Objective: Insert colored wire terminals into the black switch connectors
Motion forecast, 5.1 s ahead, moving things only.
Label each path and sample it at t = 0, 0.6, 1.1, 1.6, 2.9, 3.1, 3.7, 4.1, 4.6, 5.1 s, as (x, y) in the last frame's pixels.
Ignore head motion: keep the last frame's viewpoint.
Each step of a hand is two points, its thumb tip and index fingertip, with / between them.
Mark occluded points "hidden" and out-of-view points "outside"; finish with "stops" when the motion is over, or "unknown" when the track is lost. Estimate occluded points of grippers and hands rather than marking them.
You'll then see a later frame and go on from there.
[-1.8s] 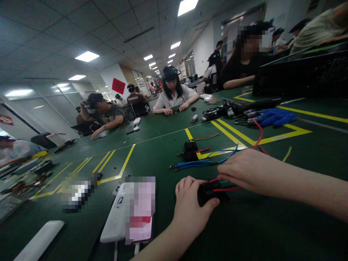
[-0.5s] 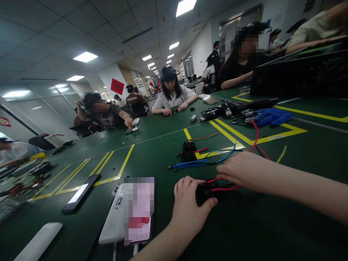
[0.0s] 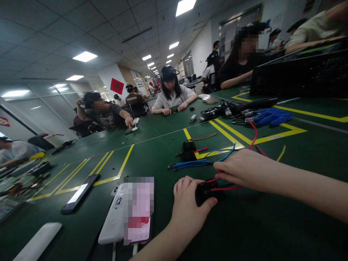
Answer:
red wire: (250, 147) (249, 149) (251, 147) (215, 162) (216, 162) (216, 162) (219, 173) (218, 172) (219, 171) (220, 170)
right hand: (217, 172)/(222, 177) (215, 171)/(219, 173) (214, 169)/(212, 168) (214, 166)/(210, 164) (213, 166)/(211, 165) (214, 167)/(210, 165) (219, 171)/(215, 170) (216, 173)/(213, 171) stops

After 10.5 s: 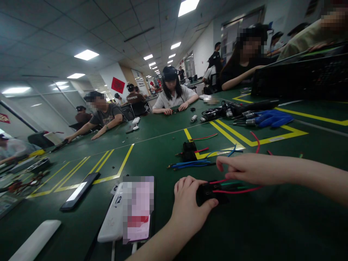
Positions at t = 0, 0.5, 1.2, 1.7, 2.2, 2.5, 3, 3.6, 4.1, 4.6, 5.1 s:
red wire: (225, 172) (225, 170) (219, 179) (218, 177) (217, 176) stops
right hand: (224, 175)/(221, 174) (223, 175)/(219, 173) (221, 183)/(215, 184) (216, 177)/(207, 173) (216, 176)/(207, 173) (218, 179)/(211, 177) stops

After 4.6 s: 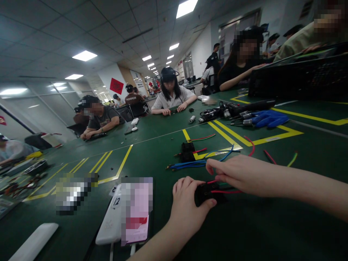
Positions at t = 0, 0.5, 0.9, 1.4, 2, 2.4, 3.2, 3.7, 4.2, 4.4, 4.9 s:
right hand: (215, 176)/(208, 176) (216, 177)/(210, 177) (217, 179)/(212, 178) (216, 179)/(217, 179) (213, 178)/(215, 177) (213, 177)/(215, 177) (212, 175)/(213, 175) (214, 177)/(216, 176) (217, 180)/(218, 177) (214, 177)/(214, 175) (216, 179)/(218, 177)

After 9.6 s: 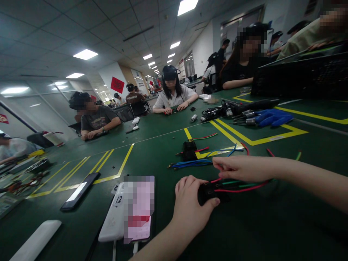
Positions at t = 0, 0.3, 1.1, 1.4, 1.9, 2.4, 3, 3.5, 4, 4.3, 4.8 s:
red wire: (221, 170) (220, 167) (218, 169) (219, 168) (226, 175) (224, 178) (222, 174) (220, 156) (212, 174) (214, 177) (214, 177)
right hand: (217, 177)/(223, 174) (215, 174)/(221, 171) (213, 174)/(218, 171) (216, 172)/(219, 171) (222, 175)/(227, 183) (223, 176)/(228, 186) (222, 173)/(227, 182) (217, 159)/(221, 168) (209, 176)/(192, 165) (211, 174)/(204, 175) (212, 176)/(212, 182)

